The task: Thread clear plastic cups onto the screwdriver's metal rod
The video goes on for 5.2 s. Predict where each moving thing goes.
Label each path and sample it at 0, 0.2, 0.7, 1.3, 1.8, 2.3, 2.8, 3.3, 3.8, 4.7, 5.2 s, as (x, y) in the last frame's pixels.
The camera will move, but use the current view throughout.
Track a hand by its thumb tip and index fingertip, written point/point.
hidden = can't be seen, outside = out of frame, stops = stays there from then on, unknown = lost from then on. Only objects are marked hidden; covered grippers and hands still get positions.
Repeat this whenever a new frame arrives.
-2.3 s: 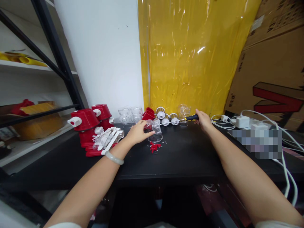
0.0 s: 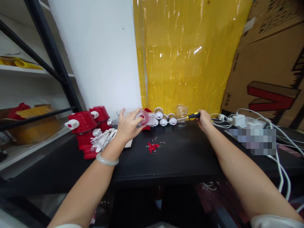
clear plastic cup with red insert: (147, 119) (150, 124) stops
left hand: (144, 126)/(144, 122) (146, 129)/(146, 127) (150, 131)/(146, 123) stops
right hand: (198, 110)/(199, 112) (197, 110)/(198, 112) (197, 110)/(198, 112) (197, 109)/(197, 112) (196, 108)/(196, 112) (195, 108)/(196, 112) (198, 106)/(194, 112) (201, 105)/(196, 111) (198, 108)/(196, 110) (196, 105)/(195, 112) (192, 107)/(195, 113)

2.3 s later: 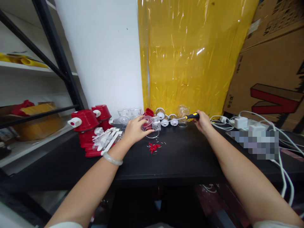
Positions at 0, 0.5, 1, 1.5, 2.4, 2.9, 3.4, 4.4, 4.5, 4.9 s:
right hand: (196, 110)/(198, 113) (200, 107)/(196, 113) (203, 107)/(198, 112) (200, 109)/(198, 111) (198, 106)/(197, 113) (194, 108)/(197, 114) (197, 107)/(196, 114) (204, 105)/(199, 113) (200, 106)/(198, 114) (203, 107)/(201, 111)

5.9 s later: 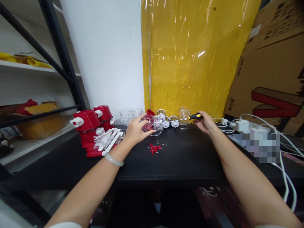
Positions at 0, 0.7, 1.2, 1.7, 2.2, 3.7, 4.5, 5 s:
right hand: (198, 110)/(200, 114) (198, 109)/(198, 114) (198, 110)/(199, 114) (205, 108)/(206, 113) (201, 108)/(202, 112) (199, 110)/(197, 112) stops

